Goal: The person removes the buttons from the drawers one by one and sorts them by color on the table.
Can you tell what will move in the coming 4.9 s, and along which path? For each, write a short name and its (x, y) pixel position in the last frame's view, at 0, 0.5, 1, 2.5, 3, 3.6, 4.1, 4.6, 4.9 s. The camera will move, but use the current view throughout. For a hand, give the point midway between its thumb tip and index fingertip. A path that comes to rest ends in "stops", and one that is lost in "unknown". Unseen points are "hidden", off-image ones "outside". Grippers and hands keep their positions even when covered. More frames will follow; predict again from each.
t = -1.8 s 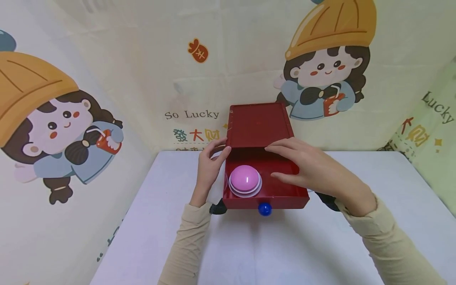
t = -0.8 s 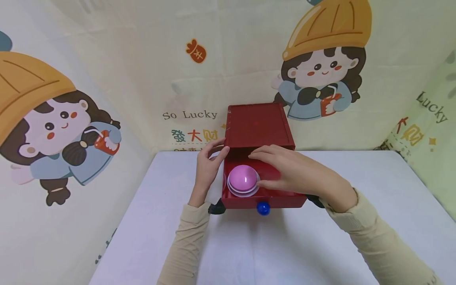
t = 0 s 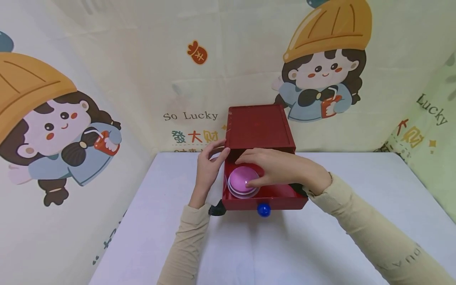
pink button with white base: (244, 181) (243, 181) (243, 182) (252, 171) (262, 169) (276, 166) (291, 163) (301, 162) (305, 162)
right hand: (241, 178) (238, 182) (240, 186) (249, 175) (261, 173) (275, 169) (292, 166) (302, 166) (306, 166)

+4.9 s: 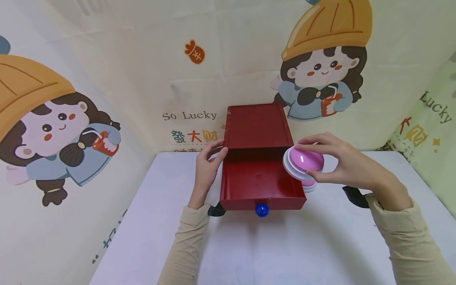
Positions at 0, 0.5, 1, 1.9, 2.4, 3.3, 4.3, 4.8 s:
pink button with white base: (304, 162) (311, 161) (315, 160) (325, 161) (328, 165) (331, 169) (334, 175) (332, 178)
right hand: (305, 166) (313, 166) (318, 164) (327, 163) (330, 166) (333, 170) (335, 176) (333, 178)

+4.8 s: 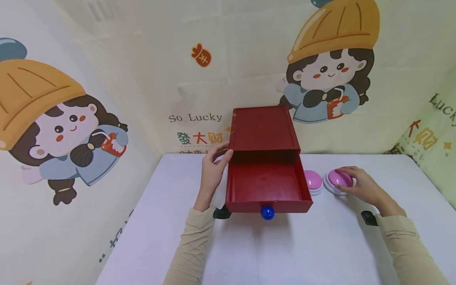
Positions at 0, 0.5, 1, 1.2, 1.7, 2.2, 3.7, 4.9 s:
right hand: (339, 181) (338, 181) (339, 175) (339, 172) (337, 169) (332, 171) (323, 197) (303, 213)

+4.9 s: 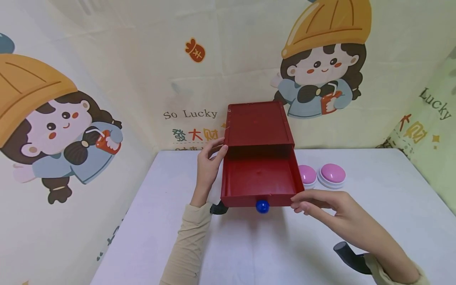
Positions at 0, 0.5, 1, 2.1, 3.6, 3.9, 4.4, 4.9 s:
right hand: (297, 206) (286, 210) (277, 212) (264, 216) (261, 216) (260, 216) (260, 215) (258, 211)

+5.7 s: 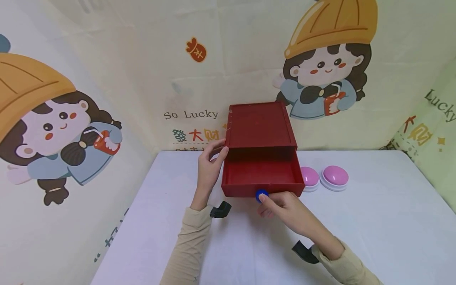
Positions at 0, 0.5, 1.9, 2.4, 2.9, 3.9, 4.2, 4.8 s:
red drawer with blue knob: (262, 173) (262, 171) (261, 166) (261, 163) (261, 162) (261, 159) stops
right hand: (258, 207) (258, 202) (256, 189) (256, 184) (255, 179) (256, 172) (256, 170) (255, 166)

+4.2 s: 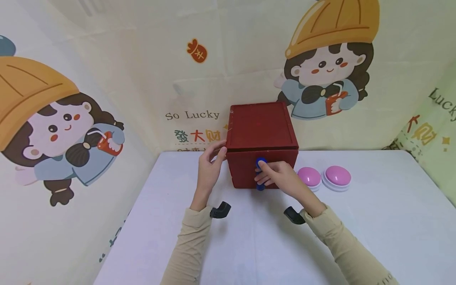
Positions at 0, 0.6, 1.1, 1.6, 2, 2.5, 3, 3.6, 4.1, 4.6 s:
right hand: (257, 170) (256, 166) (256, 166) (256, 166) (259, 166) (269, 171) (270, 174) (262, 179) (259, 181) (259, 182)

